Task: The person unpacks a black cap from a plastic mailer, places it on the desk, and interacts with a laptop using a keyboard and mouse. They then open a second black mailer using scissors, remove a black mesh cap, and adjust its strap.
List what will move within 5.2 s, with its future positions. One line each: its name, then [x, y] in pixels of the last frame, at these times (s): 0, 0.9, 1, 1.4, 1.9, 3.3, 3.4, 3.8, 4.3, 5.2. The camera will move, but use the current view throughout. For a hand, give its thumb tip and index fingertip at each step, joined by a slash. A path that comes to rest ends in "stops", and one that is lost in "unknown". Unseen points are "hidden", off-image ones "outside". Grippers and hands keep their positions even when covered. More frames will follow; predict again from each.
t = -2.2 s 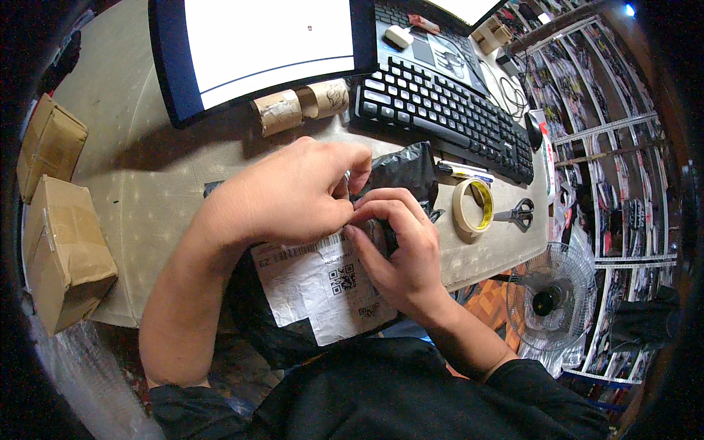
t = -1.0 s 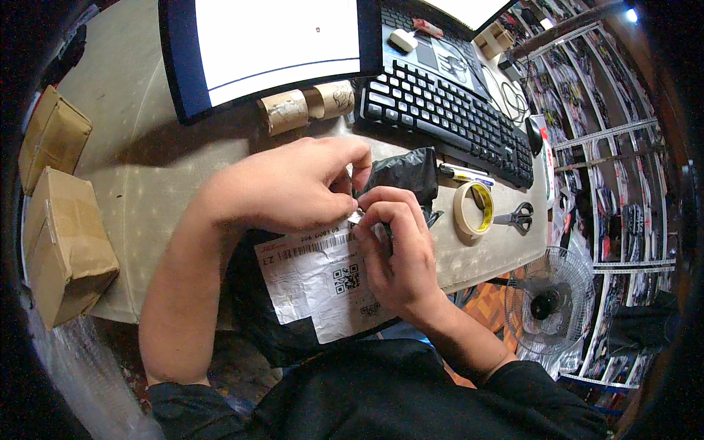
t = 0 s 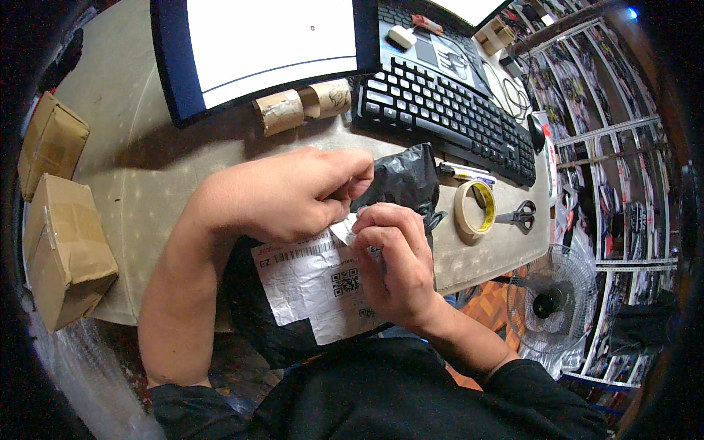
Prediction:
black plastic mailer with white label: [326, 258] [326, 259] [326, 258] [328, 260] [328, 260] [348, 255] [346, 253] [345, 253] [344, 253] [348, 246]
left hand: [338, 215]/[342, 194] [331, 218]/[314, 209] [331, 218]/[313, 209] [336, 225]/[318, 215] [340, 226]/[320, 217] [300, 254]/[299, 213] [306, 252]/[306, 211] [311, 246]/[310, 213] [306, 249]/[307, 212] [314, 253]/[313, 214]
right hand: [354, 249]/[360, 240] [341, 250]/[342, 230] [342, 254]/[341, 238] [349, 273]/[339, 253] [353, 282]/[342, 257] [519, 158]/[518, 145] [522, 163]/[523, 149] [526, 168]/[530, 154] [523, 173]/[527, 162] [527, 172]/[530, 160]

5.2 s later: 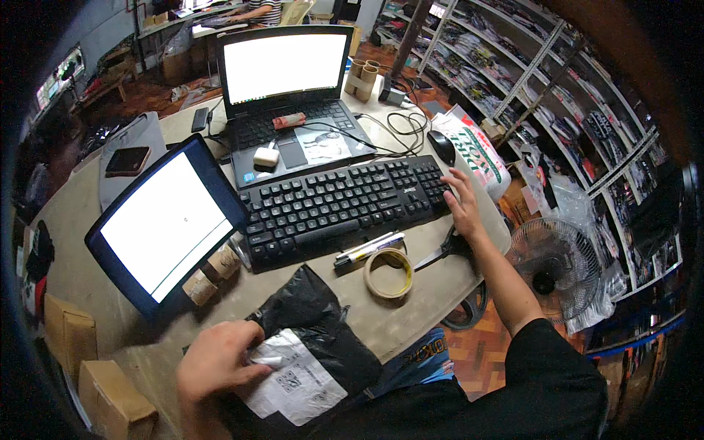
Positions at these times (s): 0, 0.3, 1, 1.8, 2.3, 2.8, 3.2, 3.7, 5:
black plastic mailer with white label: [297, 351] [268, 358] [258, 353] stops
left hand: [266, 369]/[255, 343] [214, 350]/[211, 326] [417, 245]/[399, 208] [415, 241]/[396, 208] [416, 241]/[401, 208] [417, 241]/[401, 208] [417, 239]/[403, 207] [574, 256]/[530, 257] [417, 240]/[407, 208]
right hand: [446, 193]/[444, 179] [451, 145]/[449, 139] [429, 149]/[432, 137] unknown

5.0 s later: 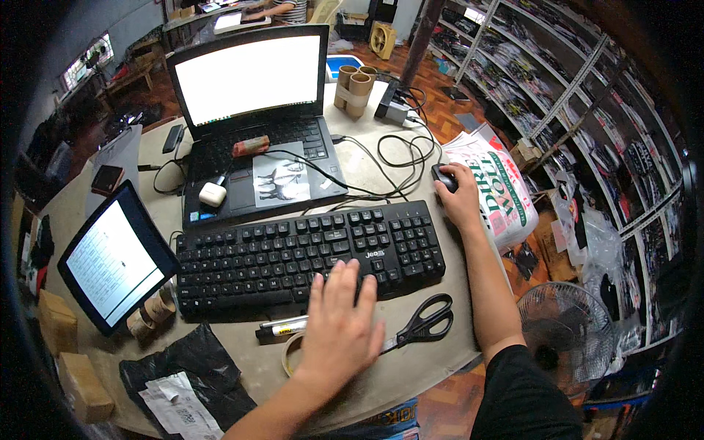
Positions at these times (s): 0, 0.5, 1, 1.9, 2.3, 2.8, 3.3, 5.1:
black computer mouse: [444, 178] [445, 178] [445, 179] [440, 180] [441, 180] [445, 180] [461, 174] [443, 178]
left hand: [375, 320]/[367, 279] [379, 315]/[362, 275] [380, 314]/[364, 273] [248, 301]/[221, 266] [235, 312]/[221, 283] [238, 315]/[228, 288] [253, 300]/[245, 283] [261, 319]/[249, 287]
right hand: [438, 184]/[444, 170] [441, 185]/[447, 172] [440, 187]/[445, 172] [437, 187]/[440, 174] [438, 187]/[441, 174] [442, 188]/[445, 174] [457, 179]/[458, 164] [444, 184]/[447, 165]

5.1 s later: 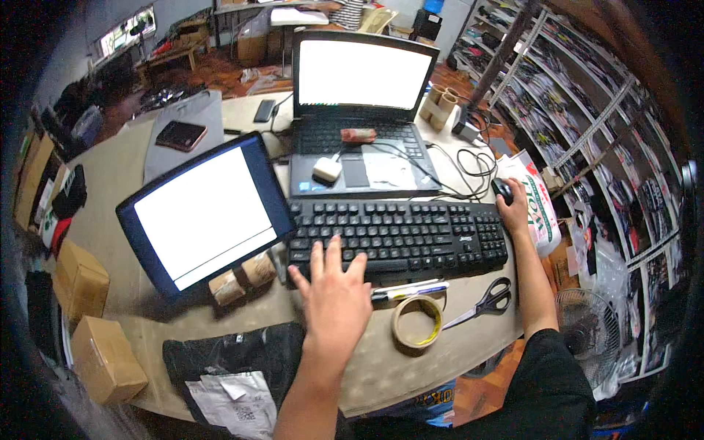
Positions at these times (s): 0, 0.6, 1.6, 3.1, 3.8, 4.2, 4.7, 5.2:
left hand: [365, 288]/[358, 257] [349, 291]/[348, 262] [358, 295]/[352, 261] [355, 290]/[345, 257] unknown

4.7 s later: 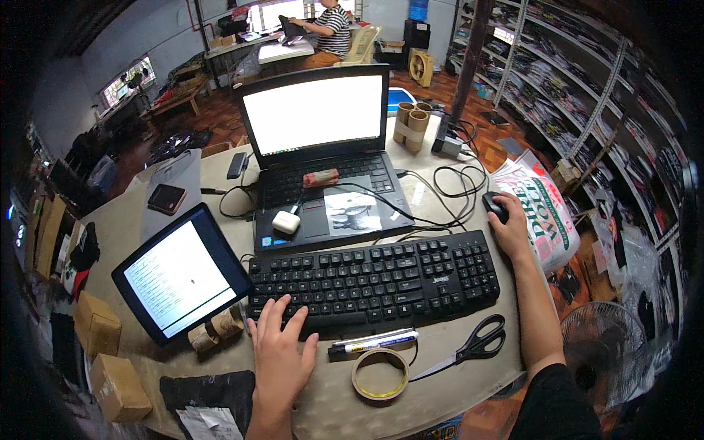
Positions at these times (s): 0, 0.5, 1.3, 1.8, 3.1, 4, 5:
right hand: [492, 215]/[497, 200] [494, 215]/[498, 200] [494, 215]/[498, 201] [493, 215]/[498, 199] [489, 217]/[497, 194] [491, 217]/[495, 198] [443, 308]/[443, 297]

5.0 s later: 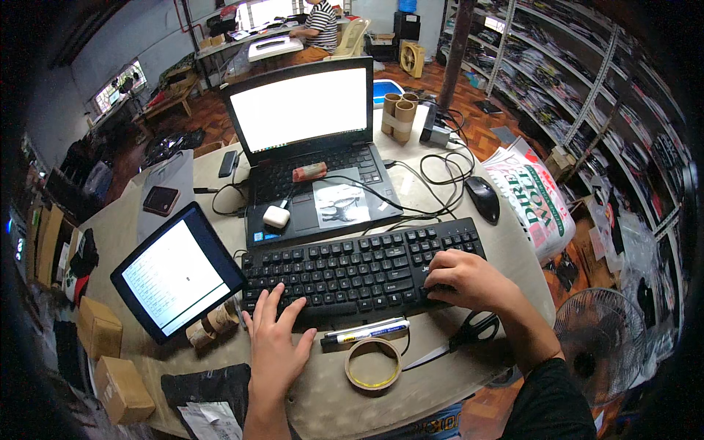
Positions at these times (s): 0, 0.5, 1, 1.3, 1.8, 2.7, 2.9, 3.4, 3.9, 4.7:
black plastic mailer with white label: [216, 406] [216, 406] [216, 406] [216, 406] [216, 406] [216, 406] [216, 406] [216, 406] [234, 419] [248, 412]
black computer mouse: [482, 199] [482, 199] [483, 195] [480, 193] [481, 194] [481, 196] [482, 197] [488, 222] stops
black-handled scissors: [459, 340] [459, 340] [459, 340] [459, 340] [459, 340] [459, 340] [459, 340] [459, 340] [459, 340] [465, 327]
left hand: [311, 335]/[301, 303] [310, 333]/[294, 302] [313, 332]/[297, 303] [314, 332]/[301, 300] [315, 334]/[307, 303] [318, 335]/[307, 302] [311, 327]/[299, 294] [178, 396]/[174, 373] [215, 403]/[211, 387] outside
right hand: [433, 297]/[432, 286] [431, 295]/[436, 291] [482, 201]/[484, 185] [480, 206]/[480, 186] [481, 205]/[482, 185] [484, 207]/[484, 185] [481, 206]/[481, 185] [546, 249]/[543, 232] [469, 379]/[459, 372] [491, 329]/[482, 316]

